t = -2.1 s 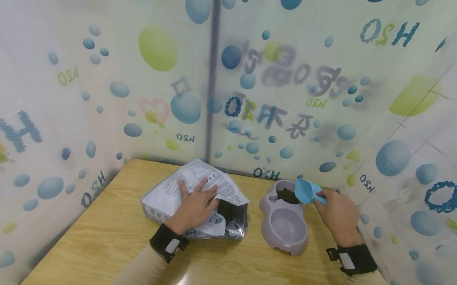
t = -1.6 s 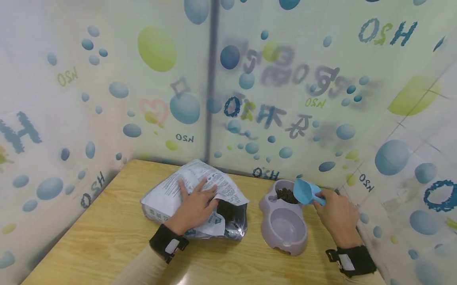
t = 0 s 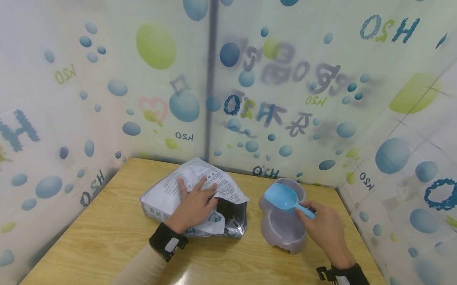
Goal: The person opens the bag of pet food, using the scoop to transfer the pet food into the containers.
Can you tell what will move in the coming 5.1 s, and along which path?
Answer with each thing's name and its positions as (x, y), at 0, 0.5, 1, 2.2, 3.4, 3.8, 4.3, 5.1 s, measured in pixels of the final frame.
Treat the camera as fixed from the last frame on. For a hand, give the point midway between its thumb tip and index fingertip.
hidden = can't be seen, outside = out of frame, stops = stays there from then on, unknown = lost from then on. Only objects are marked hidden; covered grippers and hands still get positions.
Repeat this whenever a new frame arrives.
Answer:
blue plastic scoop: (285, 199) (276, 210) (268, 225) (252, 233) (241, 229) (239, 226) stops
right hand: (294, 208) (287, 217) (282, 230) (262, 235) (249, 231) (245, 230) (245, 230) (247, 235)

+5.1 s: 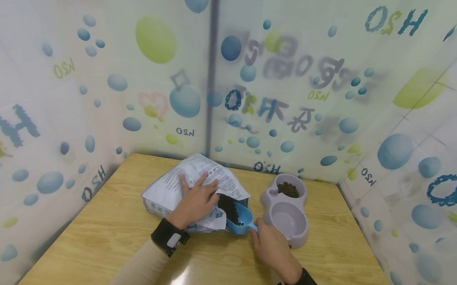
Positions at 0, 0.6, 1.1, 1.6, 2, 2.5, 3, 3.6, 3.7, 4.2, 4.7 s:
blue plastic scoop: (240, 219) (241, 218) (241, 217) (242, 218) (244, 221) (245, 223) (250, 224) (264, 220) (267, 219) (286, 213) (299, 214)
right hand: (248, 230) (250, 231) (252, 231) (254, 231) (256, 234) (257, 237) (263, 237) (277, 234) (280, 233) (298, 225) (313, 221)

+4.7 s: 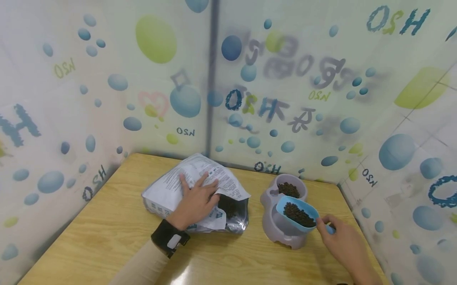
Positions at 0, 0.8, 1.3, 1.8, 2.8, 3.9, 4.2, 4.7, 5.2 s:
blue plastic scoop: (300, 215) (304, 215) (303, 215) (304, 214) (304, 211) (270, 220) (264, 223) (257, 222) (249, 222)
right hand: (313, 221) (316, 222) (315, 222) (315, 222) (314, 217) (282, 225) (276, 226) (269, 225) (260, 226)

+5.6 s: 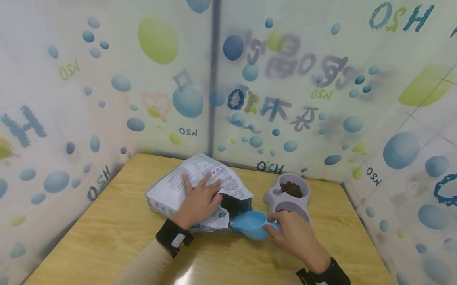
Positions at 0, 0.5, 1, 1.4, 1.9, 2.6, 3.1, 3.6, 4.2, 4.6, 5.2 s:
blue plastic scoop: (252, 225) (251, 226) (249, 224) (248, 222) (244, 220) (244, 221) (244, 219) stops
right hand: (261, 227) (260, 225) (256, 222) (254, 220) (251, 221) (250, 225) (250, 223) (249, 225) stops

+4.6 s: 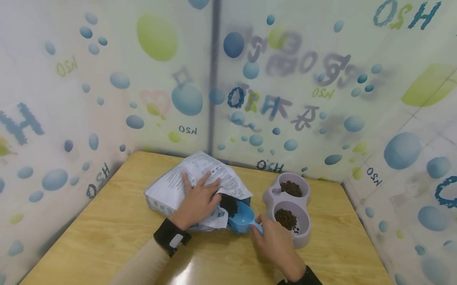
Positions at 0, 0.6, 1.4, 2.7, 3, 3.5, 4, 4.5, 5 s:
blue plastic scoop: (242, 218) (240, 216) (241, 215) (255, 219) (261, 219) (270, 215) (284, 209) (296, 208) (306, 211)
right hand: (250, 226) (249, 227) (253, 228) (272, 226) (281, 225) (290, 223) (299, 216) (310, 216) (320, 216)

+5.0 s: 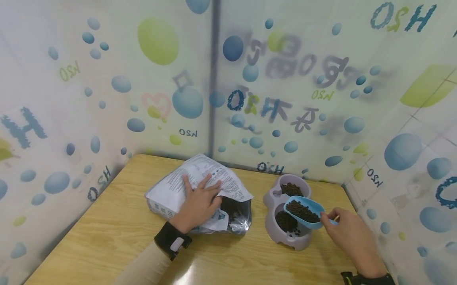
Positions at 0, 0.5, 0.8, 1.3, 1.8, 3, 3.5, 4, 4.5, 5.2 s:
blue plastic scoop: (306, 213) (309, 215) (310, 215) (310, 214) (311, 214) (310, 215) (306, 211) (295, 211) (284, 211) (271, 216)
right hand: (321, 218) (323, 220) (323, 221) (322, 220) (322, 219) (323, 220) (318, 218) (309, 217) (298, 217) (284, 222)

